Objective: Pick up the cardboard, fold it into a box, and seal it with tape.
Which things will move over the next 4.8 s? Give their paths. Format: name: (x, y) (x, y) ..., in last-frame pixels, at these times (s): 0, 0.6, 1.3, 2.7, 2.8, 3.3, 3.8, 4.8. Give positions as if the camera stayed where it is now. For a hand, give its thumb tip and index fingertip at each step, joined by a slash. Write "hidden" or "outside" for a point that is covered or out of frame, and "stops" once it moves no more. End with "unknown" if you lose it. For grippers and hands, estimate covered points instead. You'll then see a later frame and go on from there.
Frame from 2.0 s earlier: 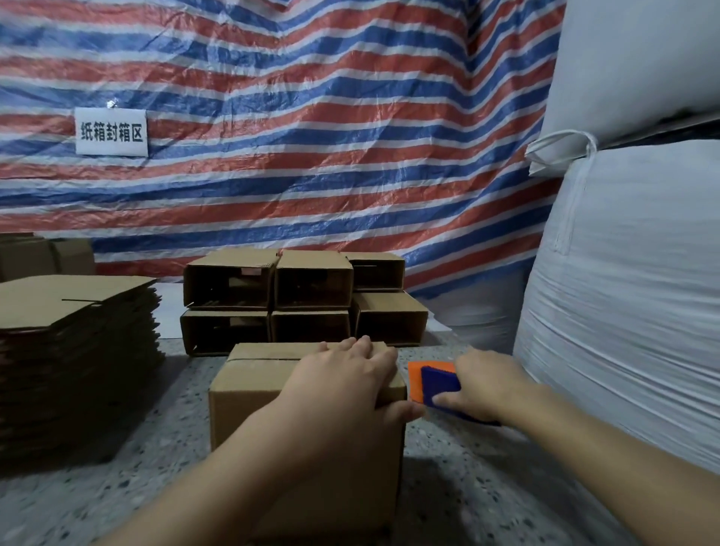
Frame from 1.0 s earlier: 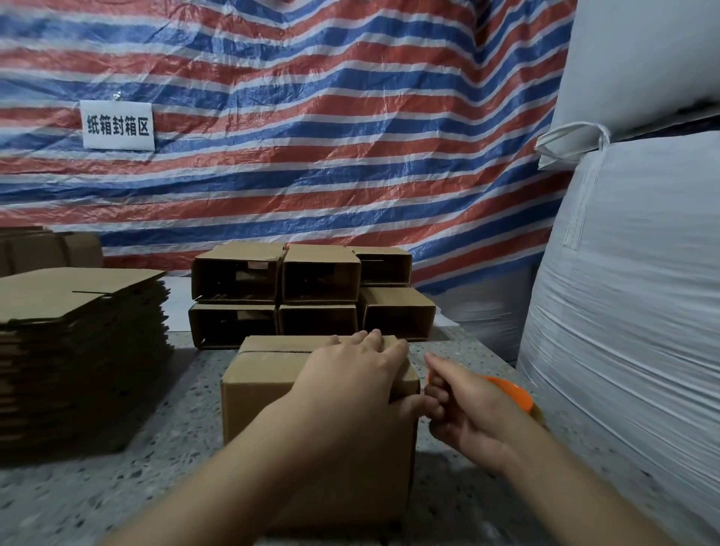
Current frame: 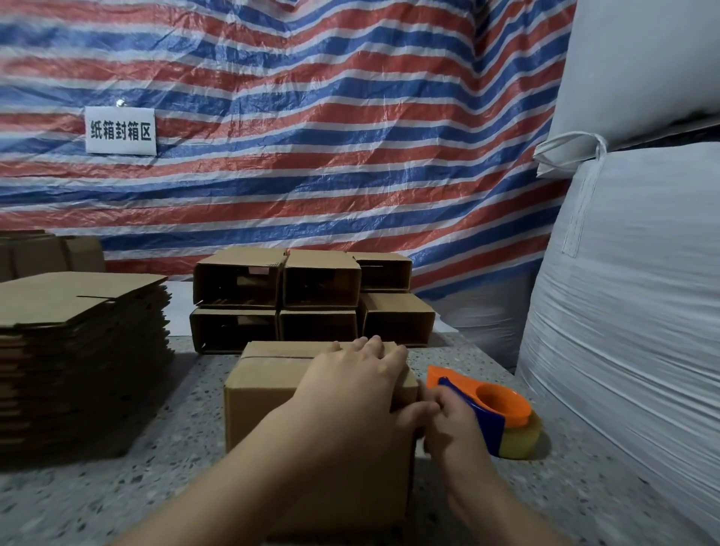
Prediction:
brown cardboard box: (321, 433) (328, 439) (333, 433) (412, 269) (407, 273) (393, 279) stops
left hand: (436, 401)/(406, 336) (308, 314)/(307, 284) (278, 384)/(279, 407) (386, 266)/(382, 250) (383, 269)/(378, 256) (372, 279)/(366, 268) (379, 248)/(375, 244) (223, 258)/(189, 323)
right hand: (415, 384)/(400, 401) (416, 430)/(408, 380) (386, 364)/(387, 400) (446, 250)/(439, 260) (439, 255)/(431, 264) (427, 256)/(428, 277) (439, 242)/(434, 255) (306, 273)/(307, 308)

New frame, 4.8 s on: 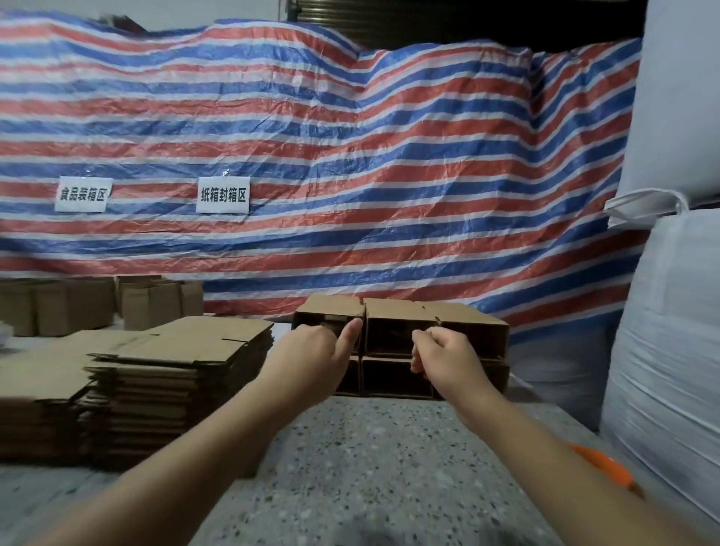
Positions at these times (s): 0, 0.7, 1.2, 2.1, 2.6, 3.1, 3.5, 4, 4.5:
brown cardboard box: (186, 339) (183, 341) (236, 306) (388, 333) (392, 429) (393, 429) (416, 445) (411, 453) (408, 457)
left hand: (359, 321)/(330, 370) (239, 364)/(224, 360) (268, 279)/(262, 279) (367, 252)/(351, 262) (370, 346)/(359, 362) (371, 356)/(369, 368) (360, 357)/(368, 336) (346, 356)/(393, 374) (363, 378)/(390, 393)
right hand: (414, 332)/(415, 362) (327, 307)/(327, 311) (345, 276)/(349, 284) (484, 239)/(478, 271) (481, 349)/(470, 368) (479, 354)/(474, 367) (471, 347)/(454, 371) (499, 360)/(458, 376) (480, 367)/(456, 391)

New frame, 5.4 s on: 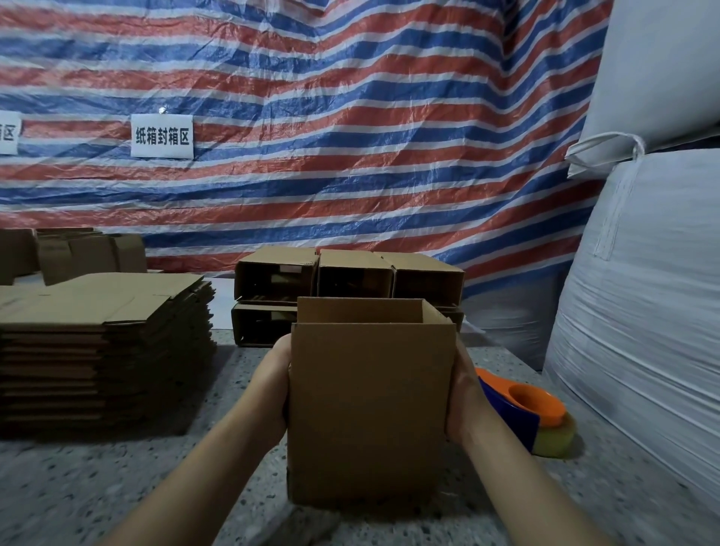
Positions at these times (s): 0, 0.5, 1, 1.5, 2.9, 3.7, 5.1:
orange and blue tape dispenser: (524, 412) (524, 412) (524, 412) (524, 412) (524, 412) (505, 409) (419, 292)
brown cardboard box: (370, 402) (370, 403) (368, 403) (367, 413) stops
left hand: (321, 346)/(333, 362) (313, 336)/(323, 338) (286, 322)/(331, 330) (317, 341)/(307, 320) (320, 337)/(344, 334) (407, 356)/(395, 331) (347, 296)/(366, 308)
right hand: (443, 330)/(409, 347) (425, 337)/(414, 362) (429, 333)/(414, 357) (431, 326)/(395, 344) (422, 336)/(408, 338) (469, 373)/(509, 396) (411, 245)/(408, 279)

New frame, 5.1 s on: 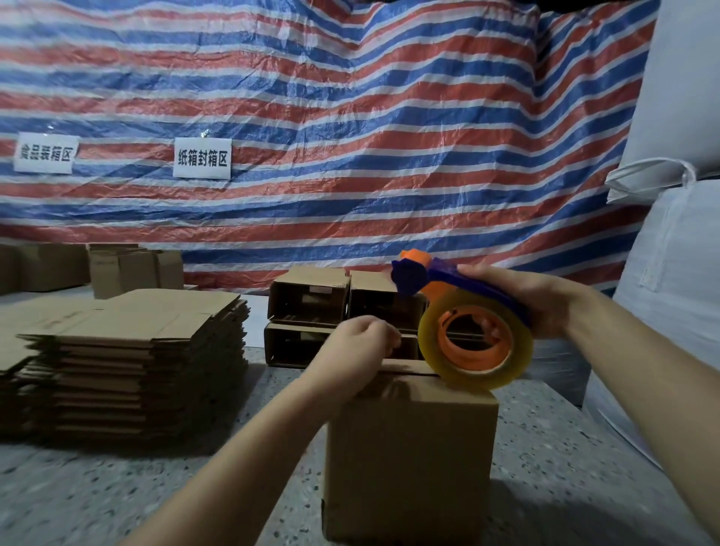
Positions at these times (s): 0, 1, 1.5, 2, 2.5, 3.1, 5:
orange and blue tape dispenser: (464, 321) (446, 322) (461, 329) (442, 332) (433, 335) (433, 338) (496, 343)
left hand: (387, 322)/(406, 335) (367, 308)/(377, 317) (336, 320)/(348, 324) (328, 338)/(325, 366) (326, 364)/(318, 386) (330, 369)/(336, 402) (373, 320)/(370, 340)
right hand: (457, 272)/(450, 307) (426, 274)/(425, 296) (429, 284)/(434, 300) (397, 298)/(416, 312) (383, 307)/(405, 318) (384, 307)/(397, 313) (453, 326)/(463, 327)

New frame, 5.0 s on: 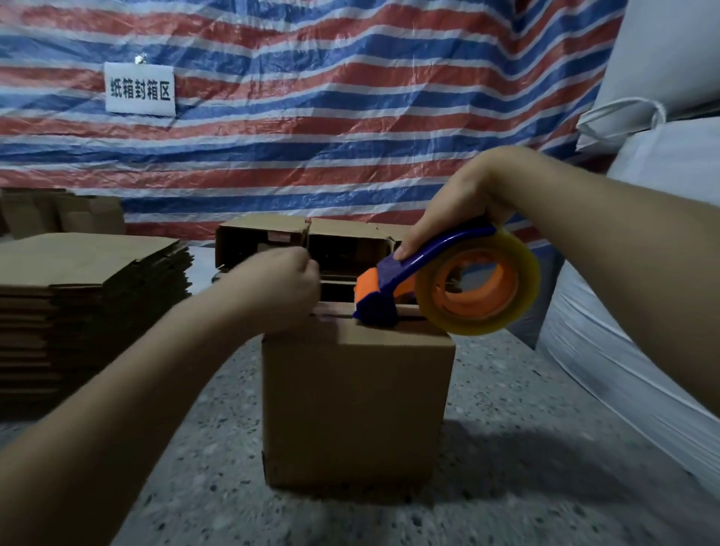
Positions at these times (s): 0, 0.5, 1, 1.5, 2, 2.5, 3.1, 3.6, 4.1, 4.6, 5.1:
orange and blue tape dispenser: (452, 279) (475, 282) (498, 286) (543, 276) (532, 314) (542, 332) (489, 379) (514, 385) stops

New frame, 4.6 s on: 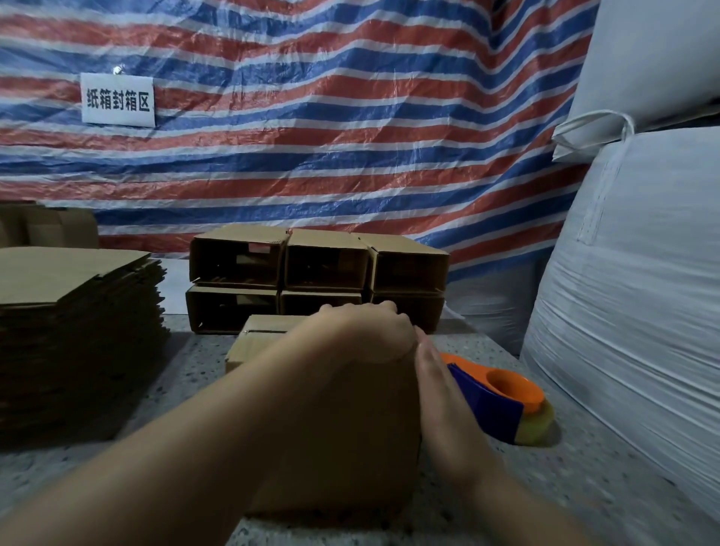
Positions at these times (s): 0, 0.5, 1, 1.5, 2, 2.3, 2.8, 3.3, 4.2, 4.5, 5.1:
brown cardboard box: (332, 417) (324, 416) (323, 418) (306, 384) (272, 416) (260, 388) (224, 326) (222, 328) (204, 327) stops
flat folded cardboard: (56, 272) (56, 272) (56, 272) (56, 272) (56, 272) (56, 272) (56, 272) (56, 272) outside outside (192, 172)
left hand: (407, 330)/(404, 324) (367, 281)/(367, 264) (299, 323)/(305, 275) (222, 295)/(246, 329) (185, 351)/(195, 376) (197, 352)/(196, 357) (165, 303)/(179, 311) (159, 296)/(156, 300) (110, 303)/(96, 291) (94, 298)/(107, 291) (212, 131)/(209, 122)
right hand: (427, 330)/(402, 311) (422, 352)/(377, 370) (418, 365)/(392, 360) (382, 315)/(369, 326) (353, 345)/(344, 373) (323, 358)/(312, 360) (269, 305)/(262, 312) (269, 305)/(259, 316) (264, 253)/(272, 260) (222, 259)/(241, 265) (304, 162)/(334, 171)

